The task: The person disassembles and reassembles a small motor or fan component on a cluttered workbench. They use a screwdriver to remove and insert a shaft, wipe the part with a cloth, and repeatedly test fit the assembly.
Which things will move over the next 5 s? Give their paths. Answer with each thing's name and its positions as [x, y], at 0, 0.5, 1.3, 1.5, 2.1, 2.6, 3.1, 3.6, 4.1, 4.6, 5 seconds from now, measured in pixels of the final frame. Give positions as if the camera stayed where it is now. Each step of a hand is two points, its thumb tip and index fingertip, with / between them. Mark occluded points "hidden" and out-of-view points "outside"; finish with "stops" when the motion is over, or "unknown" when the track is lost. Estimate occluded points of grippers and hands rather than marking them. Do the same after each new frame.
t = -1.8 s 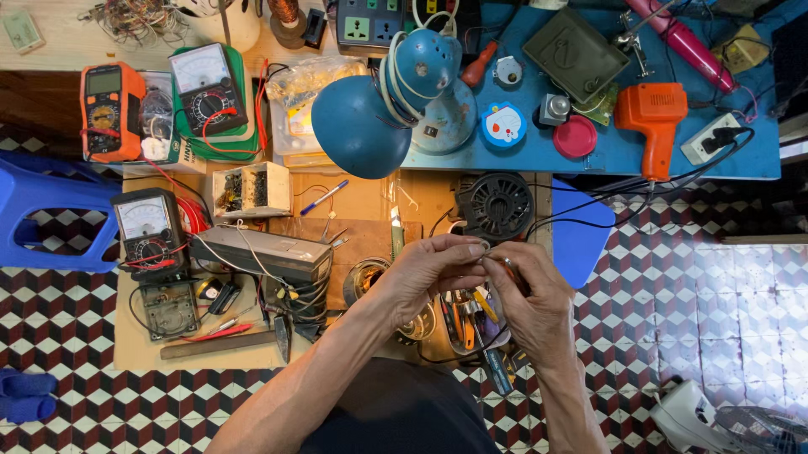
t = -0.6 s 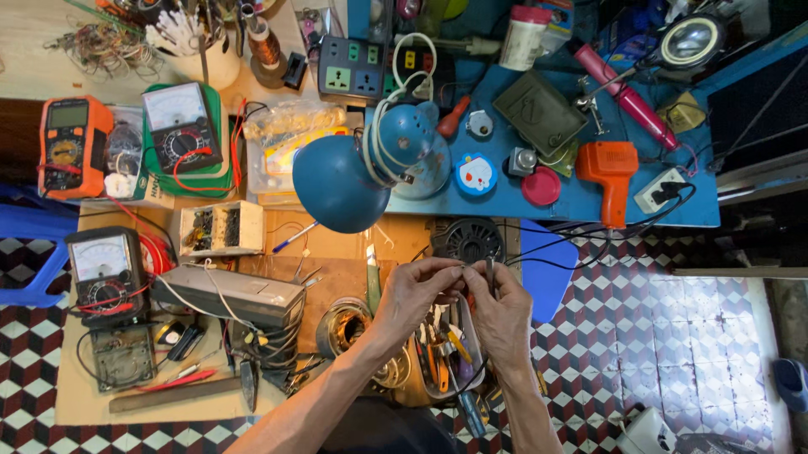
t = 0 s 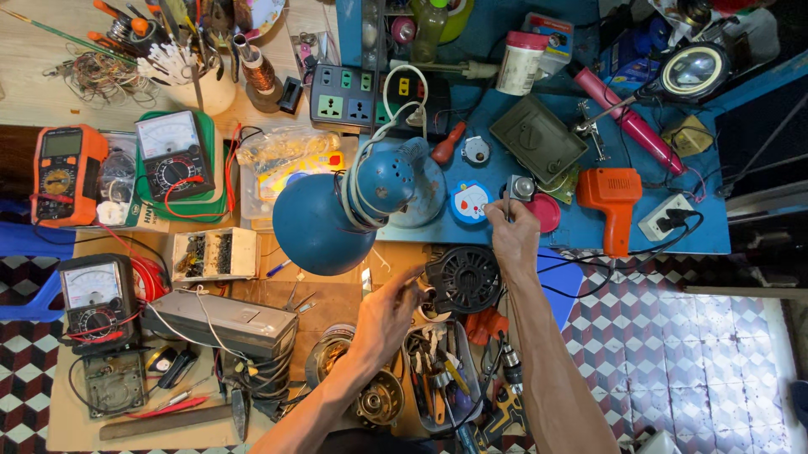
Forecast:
crumpled white cloth: [433, 333] [433, 333] [433, 333] [433, 333] [433, 333] [433, 333] [433, 333] [433, 333] [433, 333] [439, 346] [450, 332]
slim metal tweezers: [509, 199] [488, 192] [499, 196] [498, 196] [568, 210] [568, 208] [541, 260] [445, 321] [439, 330] [476, 342] [498, 347]
left hand: [415, 286]/[418, 267] [469, 215]/[465, 198] [479, 216]/[460, 210] [479, 216]/[459, 210] [459, 227]/[449, 217] [405, 271]/[403, 261] [330, 267]/[381, 268] [171, 328]/[230, 305] [225, 340]/[275, 325] [397, 334]/[399, 309] [448, 332]/[456, 324]
right hand: [485, 203]/[488, 205] [474, 183]/[479, 182] [482, 185]/[481, 190] [481, 186]/[480, 190] [547, 205]/[546, 208] [548, 206]/[548, 212] [521, 257]/[514, 265] [438, 328]/[443, 324] [424, 328]/[436, 328] [454, 335]/[456, 335] [471, 336]/[471, 335]

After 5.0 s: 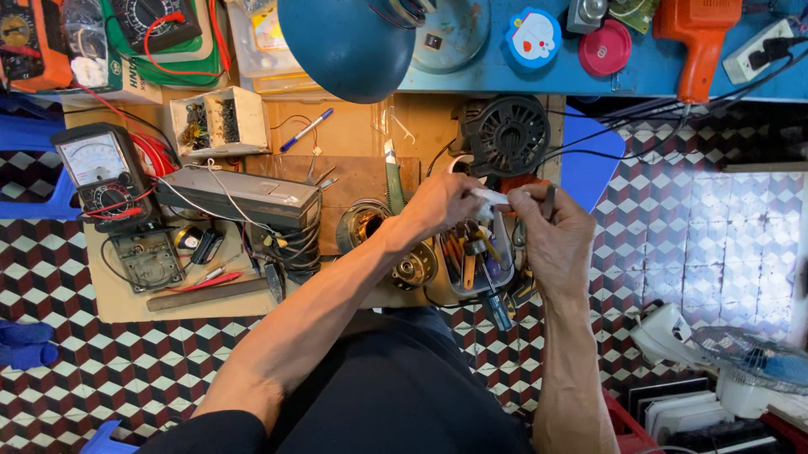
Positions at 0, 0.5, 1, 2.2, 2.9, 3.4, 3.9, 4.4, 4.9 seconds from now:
crumpled white cloth: [487, 197] [502, 189] [488, 230] [345, 247] [402, 229] [350, 181] [348, 167] [340, 164] [344, 157]
metal rotor with shaft: hidden hidden hidden hidden [437, 211] [359, 145] [354, 127] [349, 121] [348, 121]
slim metal tweezers: [548, 203] [561, 207] [539, 229] hidden [470, 255] [400, 189] [394, 176] [401, 164] [392, 175]
left hand: [486, 197]/[494, 189] [500, 177]/[505, 172] [493, 235]/[505, 227] [354, 221]/[365, 218] [393, 206]/[419, 209] [333, 151]/[354, 153] [334, 135]/[355, 132] [318, 129]/[350, 132] [332, 123]/[357, 110]
right hand: [518, 193]/[516, 194] [529, 202]/[523, 200] [511, 220]/[498, 213] [484, 277]/[485, 291] [441, 254]/[440, 279] [372, 193]/[380, 218] [373, 171]/[380, 176] [376, 173]/[367, 180] [368, 168]/[368, 160]

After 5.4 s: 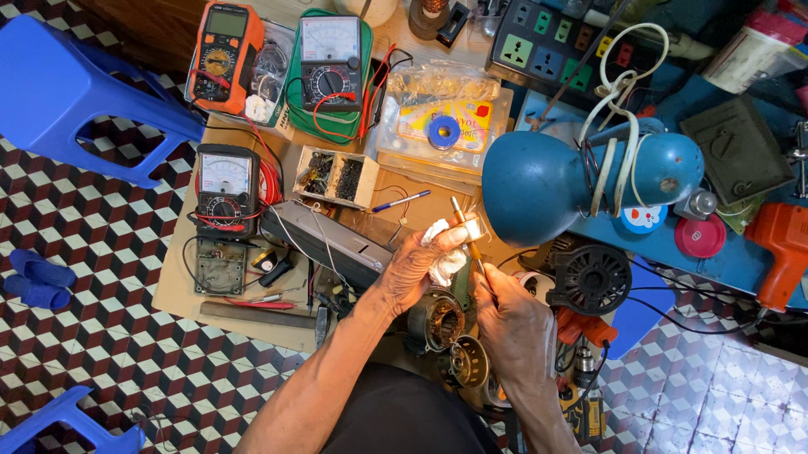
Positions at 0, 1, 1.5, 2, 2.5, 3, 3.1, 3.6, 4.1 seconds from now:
crumpled white cloth: [446, 253] [445, 258] [442, 258] [435, 274] [425, 279] [549, 411] [587, 451] [561, 411] [523, 338]
metal rotor with shaft: [467, 230] [460, 239] [457, 240] [583, 385] hidden hidden hidden hidden hidden
slim metal tweezers: [491, 291] [481, 297] [476, 299] [575, 450] hidden hidden hidden outside [542, 347]
left hand: [456, 235]/[468, 226] [443, 250]/[469, 217] [444, 245]/[468, 223] [449, 269]/[458, 254] [432, 275]/[440, 266] [546, 419]/[565, 375] [584, 453]/[612, 414] [545, 434]/[549, 417] [409, 392]/[398, 374]
right hand: [479, 280]/[483, 275] [478, 293]/[482, 277] [472, 287]/[476, 274] [562, 425]/[573, 414] [526, 386]/[530, 384] [591, 448]/[567, 430] [588, 441]/[560, 436] [565, 420]/[550, 389] [524, 340]/[529, 352]

